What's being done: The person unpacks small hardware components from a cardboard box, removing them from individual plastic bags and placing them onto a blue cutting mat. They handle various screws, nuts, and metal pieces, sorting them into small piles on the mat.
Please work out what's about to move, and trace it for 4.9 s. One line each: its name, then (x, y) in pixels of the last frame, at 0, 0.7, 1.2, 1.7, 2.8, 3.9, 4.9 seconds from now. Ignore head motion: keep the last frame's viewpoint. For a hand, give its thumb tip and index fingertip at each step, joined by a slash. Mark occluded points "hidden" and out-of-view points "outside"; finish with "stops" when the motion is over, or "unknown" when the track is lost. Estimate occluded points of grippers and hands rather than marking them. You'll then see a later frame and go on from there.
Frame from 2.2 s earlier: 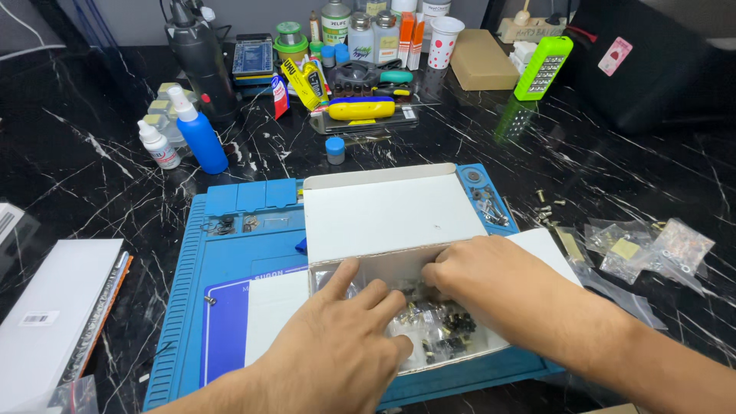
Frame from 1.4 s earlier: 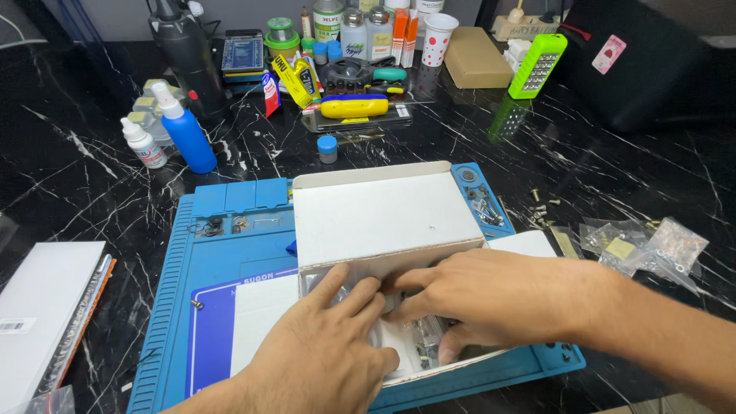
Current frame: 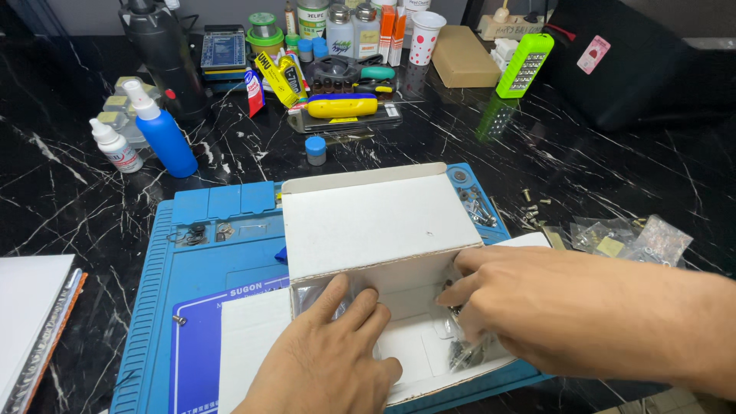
clear bag of black and brass components: (462, 334) (465, 357) (460, 305) (467, 354) hidden (465, 339) (465, 339)
clear zip bag of metal parts: hidden hidden hidden hidden hidden (661, 307) outside
left hand: (383, 375)/(364, 386) (385, 386)/(366, 392) (380, 375)/(356, 390) outside/(427, 323) (453, 298)/(431, 278) (642, 373)/(644, 381) outside
right hand: (501, 321)/(517, 352) (505, 331)/(423, 370) (511, 362)/(521, 380) (510, 321)/(452, 364) (555, 322)/(503, 343) (603, 309)/(591, 278) outside

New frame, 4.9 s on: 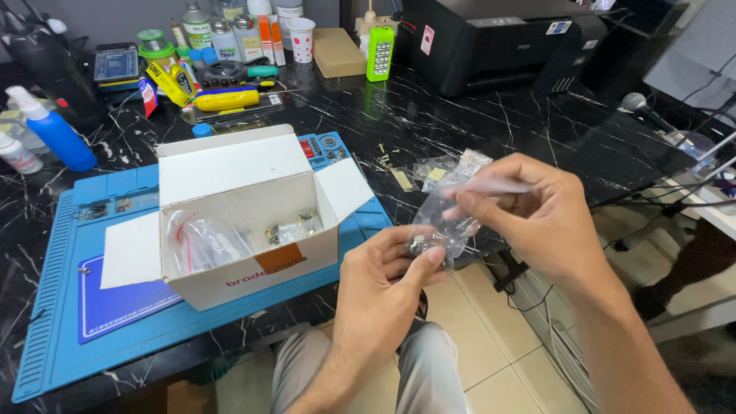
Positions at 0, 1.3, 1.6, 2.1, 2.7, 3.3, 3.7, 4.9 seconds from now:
clear zip bag of metal parts: (446, 219) (246, 181) (273, 223) (236, 233) (229, 245) (226, 242) (232, 248) hidden
left hand: (441, 249)/(438, 235) (226, 174)/(223, 181) (170, 199)/(173, 183) (166, 214)/(180, 189) (172, 238)/(169, 193) (171, 215)/(171, 193) (196, 220)/(198, 216) (423, 230)/(394, 193)
right hand: (457, 199)/(458, 194) (239, 198)/(220, 177) (274, 210)/(270, 218) (223, 228)/(220, 219) (231, 245)/(235, 258) (221, 234)/(208, 237) (206, 226)/(214, 244) (451, 144)/(442, 118)

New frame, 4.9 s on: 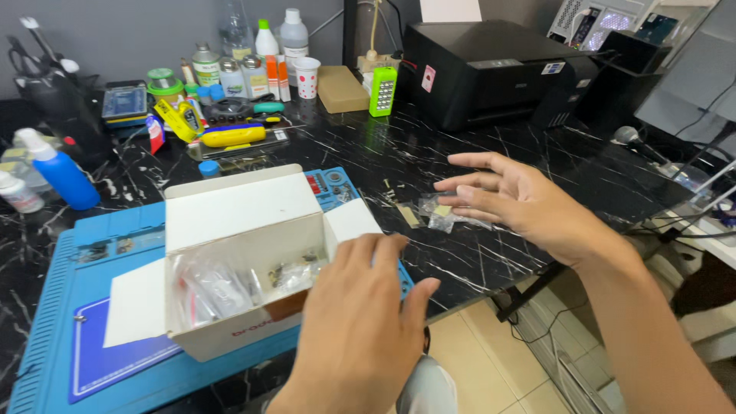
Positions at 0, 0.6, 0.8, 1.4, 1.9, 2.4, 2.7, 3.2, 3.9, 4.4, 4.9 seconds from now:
small bag of pinkish washers: (475, 203) (475, 203) (476, 203) (474, 208) (473, 206) (473, 205) (476, 204) (505, 202) (480, 232) (475, 246) (470, 243)
small bag with yellow square label: (442, 212) (442, 212) (446, 213) (440, 222) (444, 223) (441, 209) (442, 212) (451, 208) (436, 226) (458, 239) (460, 247)
left hand: (434, 281)/(402, 241) (458, 225)/(436, 200) (445, 224)/(439, 212) (440, 214)/(449, 213) (446, 214)/(459, 202) (453, 203)/(449, 207) (448, 219)/(437, 198) (463, 210)/(455, 209) (450, 230)/(433, 213) (457, 235)/(459, 227) (479, 250)/(468, 235)
right hand: (459, 192)/(447, 163) (477, 223)/(492, 201) (479, 224)/(481, 206) (470, 225)/(481, 210) (472, 226)/(481, 212) (477, 223)/(481, 212) (491, 221)/(484, 209) (516, 220)/(524, 201) (499, 259)/(505, 215) (495, 247)/(482, 217) (475, 251)/(457, 211)

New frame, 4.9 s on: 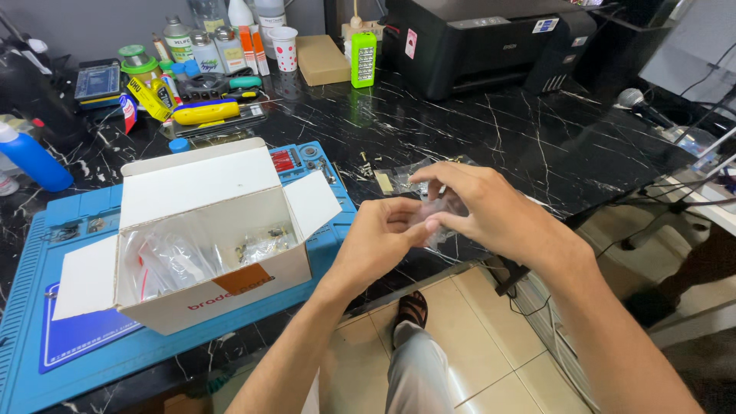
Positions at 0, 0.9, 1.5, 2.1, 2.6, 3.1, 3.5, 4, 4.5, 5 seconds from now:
small bag of pinkish washers: (435, 216) (408, 214) (389, 198) (209, 202) hidden hidden hidden hidden hidden hidden
small bag with yellow square label: (425, 221) (399, 219) (383, 205) (205, 206) hidden hidden hidden hidden hidden hidden
bunch of small bags of screws: hidden hidden hidden (423, 175) (423, 175) (423, 175) (423, 175) (423, 175) (436, 169) (430, 162)
left hand: (437, 223)/(431, 208) (400, 218)/(394, 197) (372, 215)/(377, 190) (236, 312)/(193, 259) (216, 315)/(214, 278) (260, 295)/(222, 245) (407, 334)/(381, 295) (426, 219)/(420, 183) (415, 177)/(412, 151) (415, 164)/(414, 154)
right hand: (433, 224)/(413, 183) (424, 196)/(405, 200) (389, 214)/(383, 187) (222, 198)/(227, 200) (235, 242)/(240, 241) (198, 234)/(179, 226) (394, 178)/(392, 174) (466, 178)/(476, 164) (459, 173)/(465, 157) (467, 171)/(482, 164)

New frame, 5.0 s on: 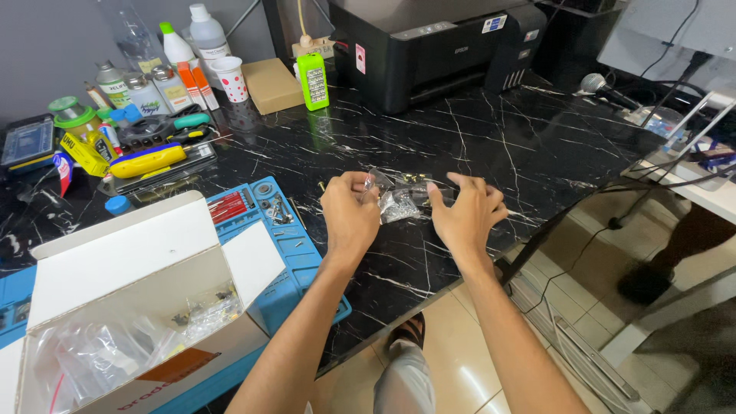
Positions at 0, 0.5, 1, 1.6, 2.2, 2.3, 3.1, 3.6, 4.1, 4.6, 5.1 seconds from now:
bunch of small bags of screws: (391, 186) (390, 186) (411, 190) (395, 196) (393, 202) (396, 201) (377, 202) (379, 200) (397, 207) (379, 236) (159, 212)
left hand: (374, 191)/(371, 181) (375, 185)/(369, 178) (390, 202)/(375, 195) (377, 188)/(382, 181) (366, 210)/(366, 176) (370, 212)/(370, 185) (373, 197)/(344, 182) (364, 194)/(358, 179) (398, 203)/(392, 192) (390, 242)/(369, 227) (200, 246)/(146, 237)
right hand: (432, 190)/(447, 179) (430, 199)/(443, 180) (428, 189)/(447, 169) (398, 207)/(402, 187) (413, 195)/(421, 186) (417, 185)/(423, 183) (423, 181)/(415, 176) (393, 212)/(396, 202) (411, 188)/(408, 185) (388, 230)/(400, 222) (193, 202)/(200, 196)

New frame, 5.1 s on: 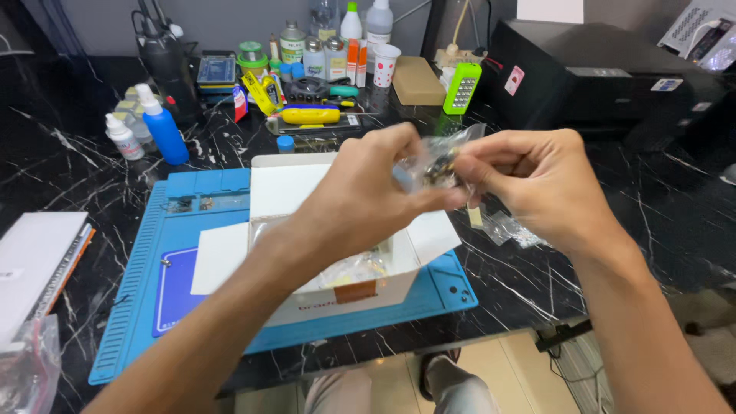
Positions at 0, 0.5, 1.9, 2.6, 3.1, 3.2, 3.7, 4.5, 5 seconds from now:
bunch of small bags of screws: (439, 164) (372, 256) hidden (357, 261) (357, 261) (357, 261) (357, 261) (357, 261) hidden
tiny clear plastic bag: (497, 227) (497, 227) (497, 227) (517, 230) (534, 217) (517, 204) (343, 236) hidden hidden
small bag with beige strip: (475, 215) (475, 215) (475, 215) (475, 215) (475, 215) (475, 215) (476, 207) (386, 246) hidden
left hand: (467, 202)/(418, 181) (332, 350)/(327, 291) (455, 343)/(449, 282) (525, 312)/(512, 263) (523, 222)/(524, 225) (489, 215)/(497, 217) (343, 221)/(354, 216) (353, 216)/(349, 213) (382, 265)/(357, 288)
right hand: (456, 165)/(454, 162) (371, 245)/(370, 251) (515, 225)/(543, 209) (522, 230)/(521, 229) (542, 233)/(526, 203) (522, 217)/(508, 199) (478, 222)/(483, 216) (390, 254)/(390, 248) (491, 194)/(482, 191)

